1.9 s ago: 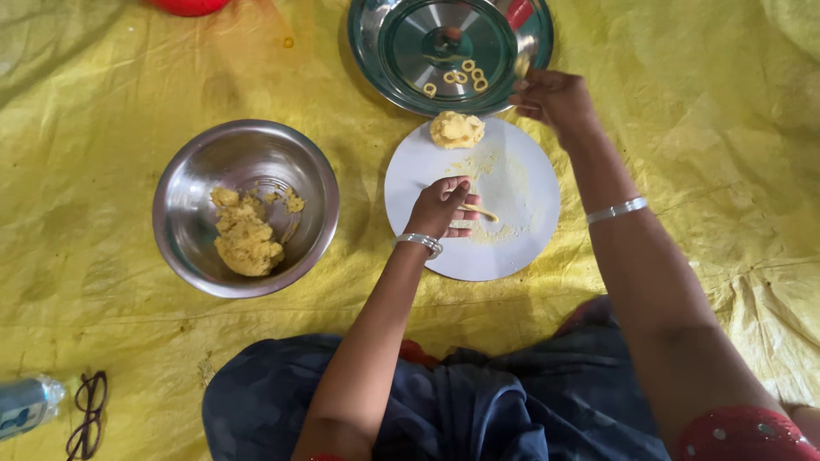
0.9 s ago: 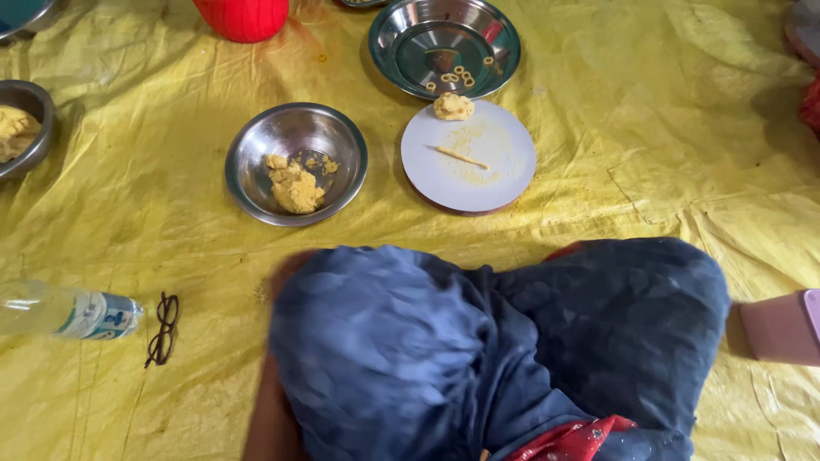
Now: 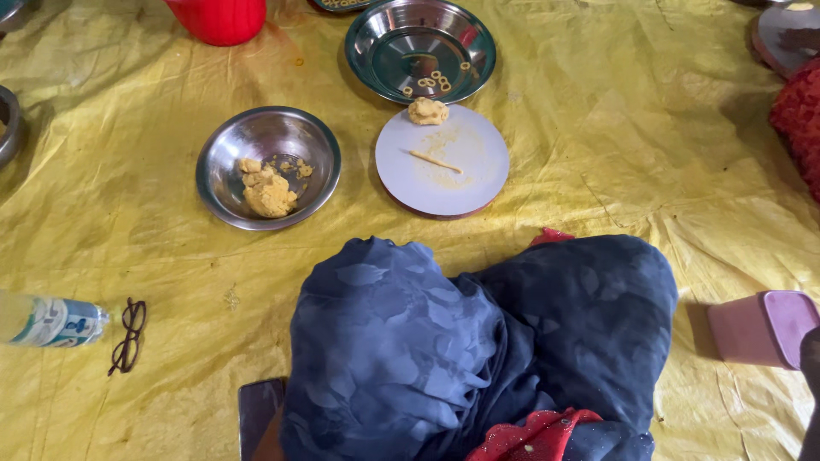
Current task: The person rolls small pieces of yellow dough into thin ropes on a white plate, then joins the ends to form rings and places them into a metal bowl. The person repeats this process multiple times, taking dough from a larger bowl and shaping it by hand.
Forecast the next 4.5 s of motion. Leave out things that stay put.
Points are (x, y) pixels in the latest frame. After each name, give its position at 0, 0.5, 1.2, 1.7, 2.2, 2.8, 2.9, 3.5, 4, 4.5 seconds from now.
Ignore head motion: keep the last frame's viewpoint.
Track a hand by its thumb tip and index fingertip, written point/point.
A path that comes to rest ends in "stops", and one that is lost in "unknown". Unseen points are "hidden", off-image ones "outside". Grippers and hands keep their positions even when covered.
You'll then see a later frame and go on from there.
thin yellow dough rope: (436, 161) (436, 161) (440, 156) (441, 157) (444, 150) (444, 147) (445, 153) (452, 141) (446, 152) (447, 161)
left hand: (293, 287)/(286, 283) (262, 237)/(254, 230) (425, 160)/(427, 142) (420, 161)/(421, 153) (474, 181)/(459, 143) (470, 178)/(449, 145) (471, 187)/(452, 153) (473, 165)/(454, 135) (484, 175)/(467, 141) (495, 181)/(477, 147)
right hand: outside (654, 215)/(647, 198) (463, 168)/(459, 164) (465, 167)/(462, 163) (489, 148)/(488, 141) (485, 135)/(482, 130) (485, 134)/(482, 128) (482, 134)/(479, 129) (485, 132)/(482, 124) (494, 127)/(490, 117)

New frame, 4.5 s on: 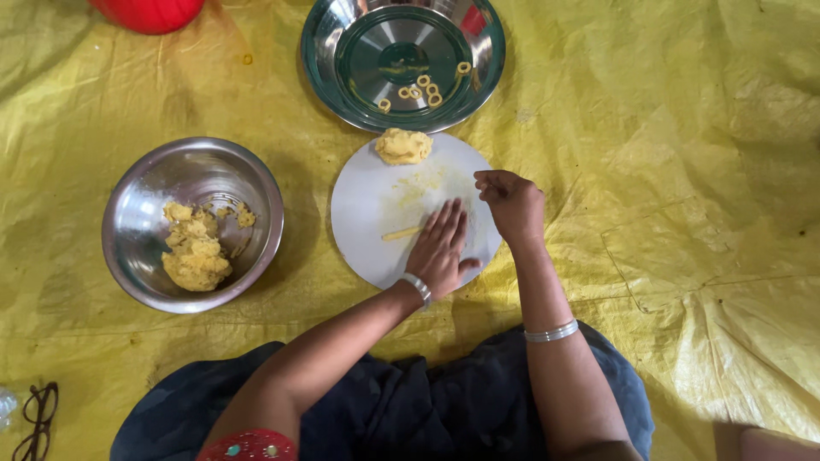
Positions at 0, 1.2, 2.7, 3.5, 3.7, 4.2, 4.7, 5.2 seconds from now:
thin yellow dough rope: (420, 229) (421, 231) (427, 244) (423, 242) (427, 222) (433, 218) (440, 234) (446, 249)
left hand: (483, 257)/(463, 205) (425, 245)/(405, 201) (469, 263)/(462, 202) (425, 254)/(404, 199) (430, 224)/(410, 170) (441, 208)/(411, 160) (459, 244)/(444, 189) (466, 277)/(447, 221)

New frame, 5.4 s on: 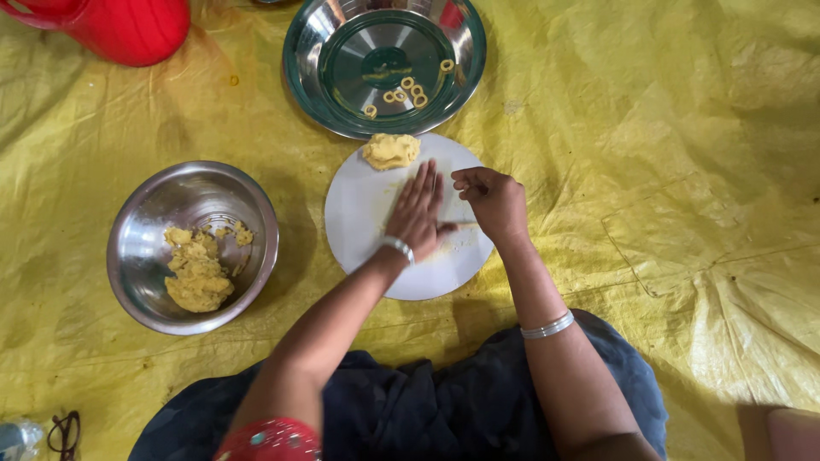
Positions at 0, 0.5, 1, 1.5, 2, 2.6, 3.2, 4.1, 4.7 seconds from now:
thin yellow dough rope: (436, 224) (443, 250) (434, 223) (413, 230) (420, 218) (420, 217) (416, 238) (415, 212) (408, 206)
left hand: (459, 228)/(438, 173) (471, 269)/(446, 215) (418, 223)/(408, 196) (381, 232)/(371, 210) (463, 240)/(429, 193) (462, 243)/(432, 195) (413, 227)/(429, 239) (410, 202)/(414, 193) (413, 206)/(409, 186)
right hand: (471, 187)/(460, 173) (471, 188)/(460, 174) (484, 186)/(471, 172) (489, 185)/(478, 173) (487, 186)/(476, 172) (481, 188)/(472, 176) (449, 239)/(445, 226) (439, 209)/(429, 205) (425, 216)/(427, 203)

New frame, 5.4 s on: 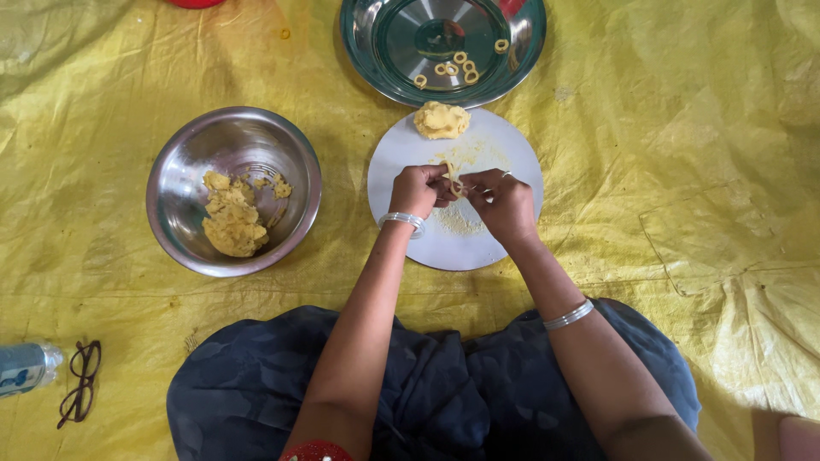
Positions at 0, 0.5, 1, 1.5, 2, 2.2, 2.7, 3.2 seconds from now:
thin yellow dough rope: (452, 179) (456, 189) (441, 183) (442, 184) (453, 213) (453, 213) (463, 213) (459, 195)
small yellow dough ring: (457, 188) (461, 195) (460, 208) (458, 210) (454, 185) (459, 45) outside outside
left hand: (447, 181)/(451, 169) (454, 189)/(456, 188) (455, 201)/(458, 201) (456, 207)/(459, 198) (447, 168)/(450, 165) (453, 53)/(444, 44) (445, 177)/(450, 180) (451, 192)/(456, 195)
right hand: (466, 189)/(464, 179) (464, 191)/(469, 181) (470, 199)/(457, 191) (479, 208)/(469, 196) (493, 194)/(482, 181) (490, 194)/(482, 183) (478, 223)/(479, 211) (483, 215)/(484, 205)

